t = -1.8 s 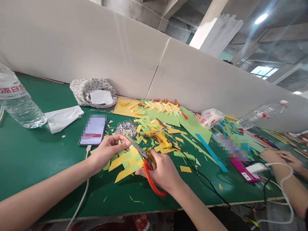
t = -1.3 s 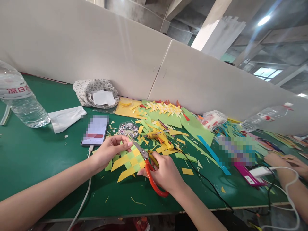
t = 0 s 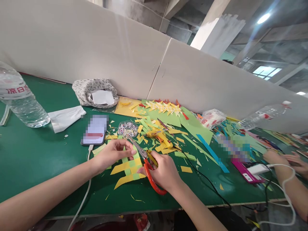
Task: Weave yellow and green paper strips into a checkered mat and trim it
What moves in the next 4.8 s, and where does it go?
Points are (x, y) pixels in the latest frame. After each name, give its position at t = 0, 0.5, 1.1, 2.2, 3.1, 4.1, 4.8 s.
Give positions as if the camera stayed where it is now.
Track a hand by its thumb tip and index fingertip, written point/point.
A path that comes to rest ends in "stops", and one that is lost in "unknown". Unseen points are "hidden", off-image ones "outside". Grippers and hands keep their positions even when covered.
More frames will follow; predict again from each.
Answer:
yellow and green woven paper mat: (131, 166) (132, 156) (140, 148) (138, 148) (139, 160) stops
scissors with red and yellow handles: (147, 164) (156, 150) stops
left hand: (137, 151)/(134, 153) (131, 140)/(130, 142) (135, 150)/(134, 146) (125, 144)/(135, 147) (133, 156)/(132, 149) (134, 158)/(127, 164) (134, 157)/(127, 164)
right hand: (139, 166)/(153, 165) (159, 151)/(161, 145) (144, 152)/(143, 153) (149, 147)/(148, 141) (152, 145)/(151, 141) (137, 123)/(136, 124) (130, 120)/(130, 122)

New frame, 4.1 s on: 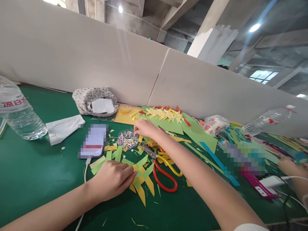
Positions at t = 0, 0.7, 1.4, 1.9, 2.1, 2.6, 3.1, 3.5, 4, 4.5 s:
right hand: (137, 132)/(136, 133) (130, 129)/(129, 131) (131, 127)/(131, 129) (131, 129)/(126, 129) (131, 128)/(129, 129) (135, 137)/(136, 137) (138, 135)/(137, 136) (136, 133)/(134, 134) (134, 134)/(136, 133) (136, 138)/(136, 139)

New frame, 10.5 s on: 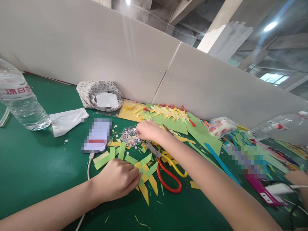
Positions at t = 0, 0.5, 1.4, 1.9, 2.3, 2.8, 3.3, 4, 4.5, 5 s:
left hand: (140, 174)/(131, 179) (140, 174)/(131, 180) (139, 173)/(130, 179) (139, 174)/(130, 179) (139, 174)/(130, 179) (139, 173)/(130, 180) (139, 174)/(130, 179) (140, 156)/(141, 155) (138, 155)/(138, 158) (140, 157)/(141, 159)
right hand: (142, 134)/(141, 137) (141, 137)/(141, 139) (131, 137)/(131, 140) (133, 136)/(134, 138) (134, 135)/(135, 137) (135, 135)/(136, 137) (129, 136)/(131, 140) (144, 156)/(143, 159) (142, 157)/(141, 153) (141, 159)/(141, 157)

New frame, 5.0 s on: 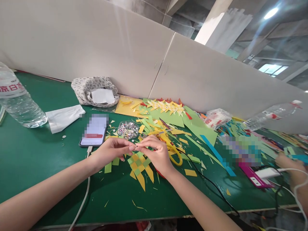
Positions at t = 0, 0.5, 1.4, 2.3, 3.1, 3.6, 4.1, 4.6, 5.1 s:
right hand: (136, 149)/(135, 147) (135, 151)/(135, 148) (135, 151)/(136, 149) (135, 151)/(136, 149) (135, 151)/(136, 150) (135, 152)/(135, 151) (134, 153)/(135, 154) (133, 155)/(133, 154) (135, 152)/(136, 151)

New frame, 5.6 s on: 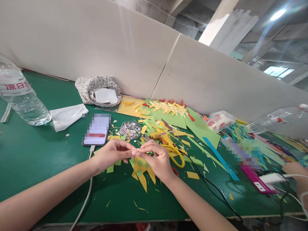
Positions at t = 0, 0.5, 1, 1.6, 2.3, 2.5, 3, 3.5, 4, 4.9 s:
right hand: (137, 154)/(138, 153) (137, 154)/(137, 153) (137, 155)/(138, 155) (135, 154)/(135, 153) (136, 155)/(137, 155) (136, 155)/(135, 156) (138, 152)/(139, 150) (137, 153)/(136, 151) (139, 150)/(134, 147) (141, 150)/(136, 148)

